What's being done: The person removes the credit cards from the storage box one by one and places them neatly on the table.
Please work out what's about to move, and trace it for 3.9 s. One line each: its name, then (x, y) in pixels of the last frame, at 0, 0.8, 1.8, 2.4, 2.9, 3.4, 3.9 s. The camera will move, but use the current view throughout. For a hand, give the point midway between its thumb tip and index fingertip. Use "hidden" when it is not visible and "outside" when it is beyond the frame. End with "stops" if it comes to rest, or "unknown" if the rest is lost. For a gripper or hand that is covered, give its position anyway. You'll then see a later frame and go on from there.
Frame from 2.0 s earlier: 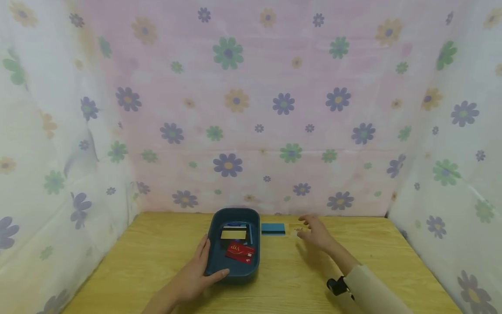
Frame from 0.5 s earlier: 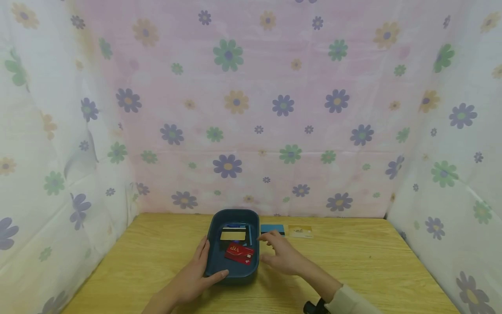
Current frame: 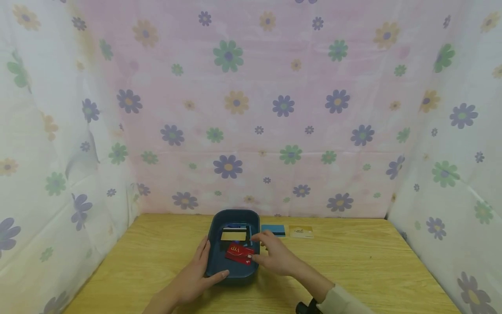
red VIP card: (240, 254) (240, 254) (235, 251) (230, 258) (230, 262) hidden hidden
right hand: (245, 248) (233, 248) (234, 259) (231, 261) (224, 252) unknown

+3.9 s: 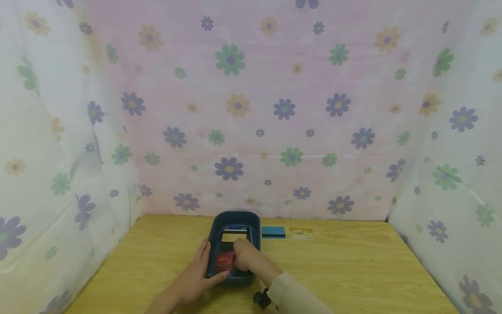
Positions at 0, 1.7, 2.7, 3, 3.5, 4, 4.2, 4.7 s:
red VIP card: hidden (226, 252) (238, 245) (246, 244) (259, 243) (270, 241) (277, 241) (295, 241)

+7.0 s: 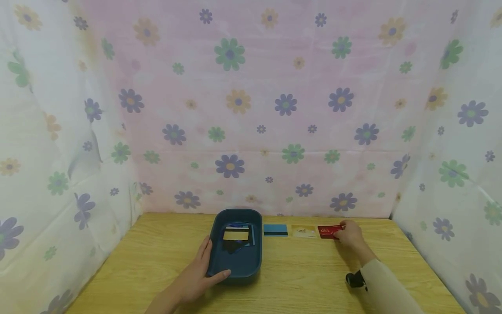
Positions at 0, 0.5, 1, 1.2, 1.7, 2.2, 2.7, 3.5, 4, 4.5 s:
right hand: (333, 229) (334, 231) (333, 231) (333, 230) (328, 225) (314, 227) (304, 231) (282, 236) (270, 240) (256, 242)

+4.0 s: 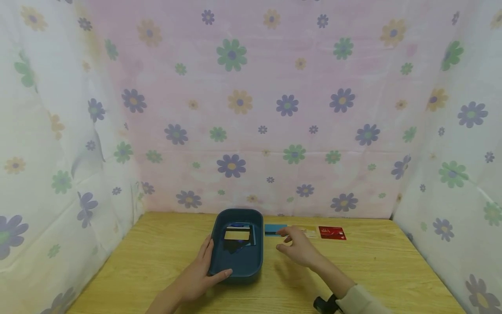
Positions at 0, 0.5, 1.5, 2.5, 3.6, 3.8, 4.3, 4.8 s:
right hand: (271, 240) (257, 242) (233, 238) (233, 232) (231, 240) (231, 242) (230, 240) (230, 236)

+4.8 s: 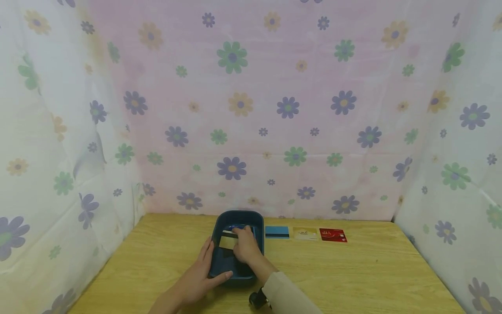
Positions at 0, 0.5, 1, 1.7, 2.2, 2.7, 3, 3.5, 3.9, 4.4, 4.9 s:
gold card with black stripe: (231, 241) (231, 238) (230, 236) (234, 237) (242, 238) (256, 239) (264, 238) (276, 238) (278, 243) (279, 249) (278, 248)
right hand: (230, 238) (235, 234) (234, 231) (237, 230) (246, 233) (261, 233) (269, 234) (280, 236) (283, 241) (284, 245) (279, 244)

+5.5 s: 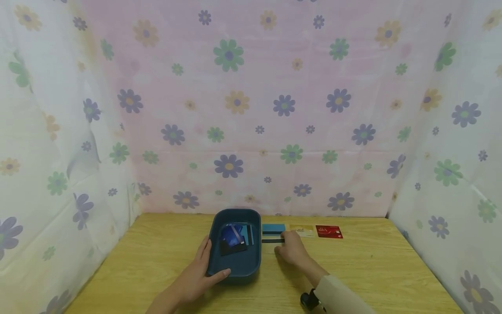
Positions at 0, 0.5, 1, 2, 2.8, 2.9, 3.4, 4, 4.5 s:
right hand: (273, 243) (273, 242) (271, 244) (272, 236) (252, 237) (249, 237) (233, 239) stops

